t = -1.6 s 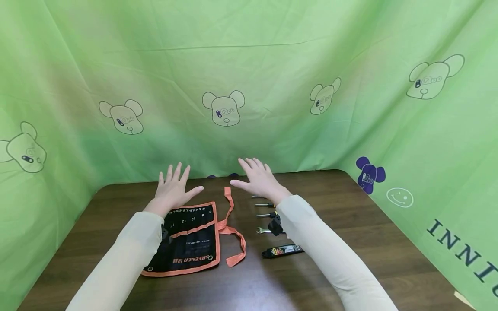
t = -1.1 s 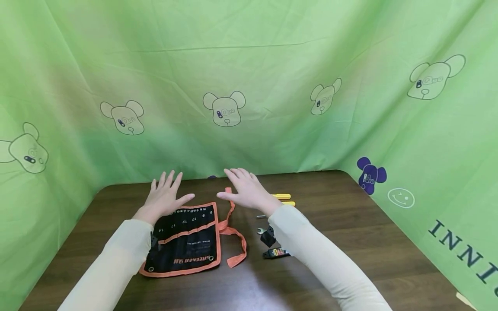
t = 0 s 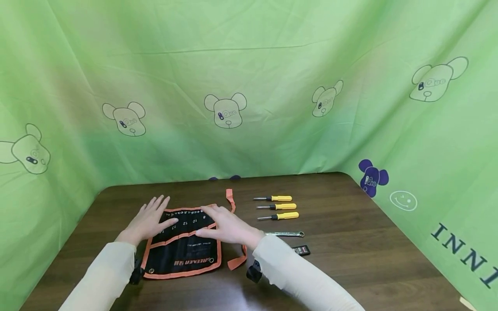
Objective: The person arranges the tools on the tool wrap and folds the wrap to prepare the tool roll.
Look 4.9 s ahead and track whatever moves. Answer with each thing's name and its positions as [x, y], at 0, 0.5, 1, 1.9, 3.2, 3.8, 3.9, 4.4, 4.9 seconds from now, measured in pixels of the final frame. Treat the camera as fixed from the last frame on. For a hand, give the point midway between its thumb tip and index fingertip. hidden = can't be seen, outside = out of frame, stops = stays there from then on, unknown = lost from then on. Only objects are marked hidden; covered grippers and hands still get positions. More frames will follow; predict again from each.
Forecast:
black tool wrap with orange trim: [184, 241] [184, 241] [184, 240] [184, 242] [187, 246] [194, 246] [195, 245] [201, 245] [204, 243]
right hand: [212, 219] [213, 242] [219, 254] [220, 255] [225, 242] [227, 238] [228, 238] [239, 240] [241, 243]

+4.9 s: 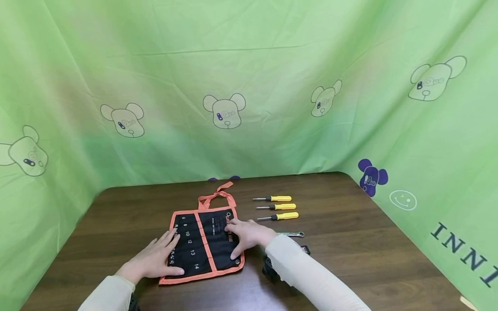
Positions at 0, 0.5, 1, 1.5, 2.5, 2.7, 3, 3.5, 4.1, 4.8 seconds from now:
flat black blade case with colorful label: [305, 250] [305, 250] [305, 250] [305, 250] [305, 250] [305, 250] [305, 250] [305, 250] [285, 253] [282, 253]
right hand: [240, 244] [241, 242] [243, 225] [255, 216] [287, 221] [291, 227] [297, 234] [304, 247] [307, 254] [305, 253]

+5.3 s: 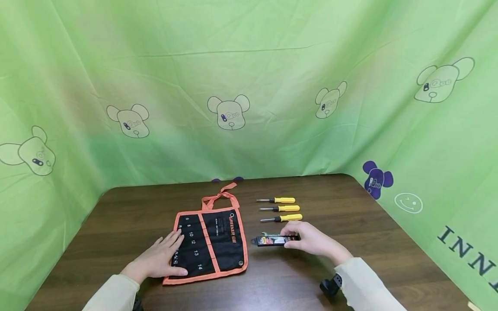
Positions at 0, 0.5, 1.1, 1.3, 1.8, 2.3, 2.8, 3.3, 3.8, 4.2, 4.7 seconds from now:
flat black blade case with colorful label: [275, 240] [258, 239] [247, 249] [243, 255] [238, 257] [236, 259] [228, 261] [223, 262] stops
right hand: [296, 243] [280, 241] [269, 249] [266, 253] [258, 257] [256, 258] [248, 261] [239, 263] [236, 264] [234, 264] [231, 263]

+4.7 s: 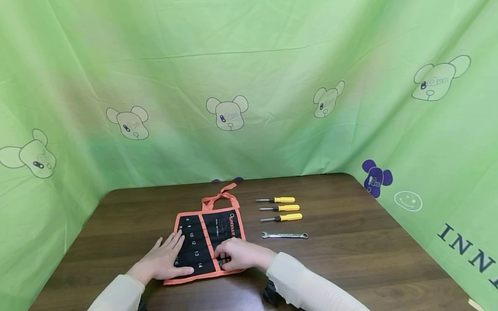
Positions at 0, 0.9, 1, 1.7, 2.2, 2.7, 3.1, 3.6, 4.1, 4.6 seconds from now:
right hand: [231, 262] [229, 264] [229, 264] [237, 238] [254, 222] [271, 214] [287, 213] [300, 221] [304, 234] [306, 236]

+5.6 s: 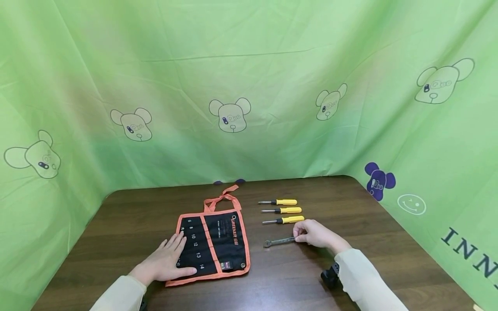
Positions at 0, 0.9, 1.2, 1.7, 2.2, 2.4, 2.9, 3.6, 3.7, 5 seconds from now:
silver combination wrench: [286, 240] [274, 230] [270, 230] [256, 233] [244, 238] [241, 241] [237, 246] [230, 249] [228, 249] [219, 253]
right hand: [310, 239] [297, 228] [292, 229] [279, 231] [268, 234] [266, 236] [261, 242] [255, 248] [253, 248] [233, 253]

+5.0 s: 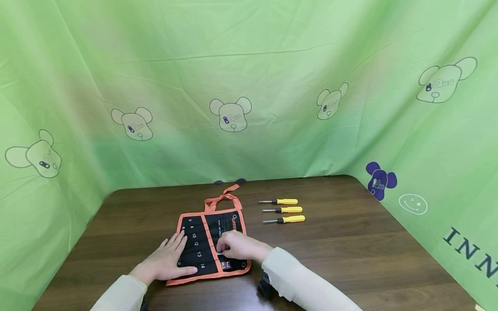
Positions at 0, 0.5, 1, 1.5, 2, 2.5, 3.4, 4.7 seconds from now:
right hand: [233, 252] [233, 251] [235, 239] [249, 215] [270, 202] [289, 201] [306, 209] [308, 219]

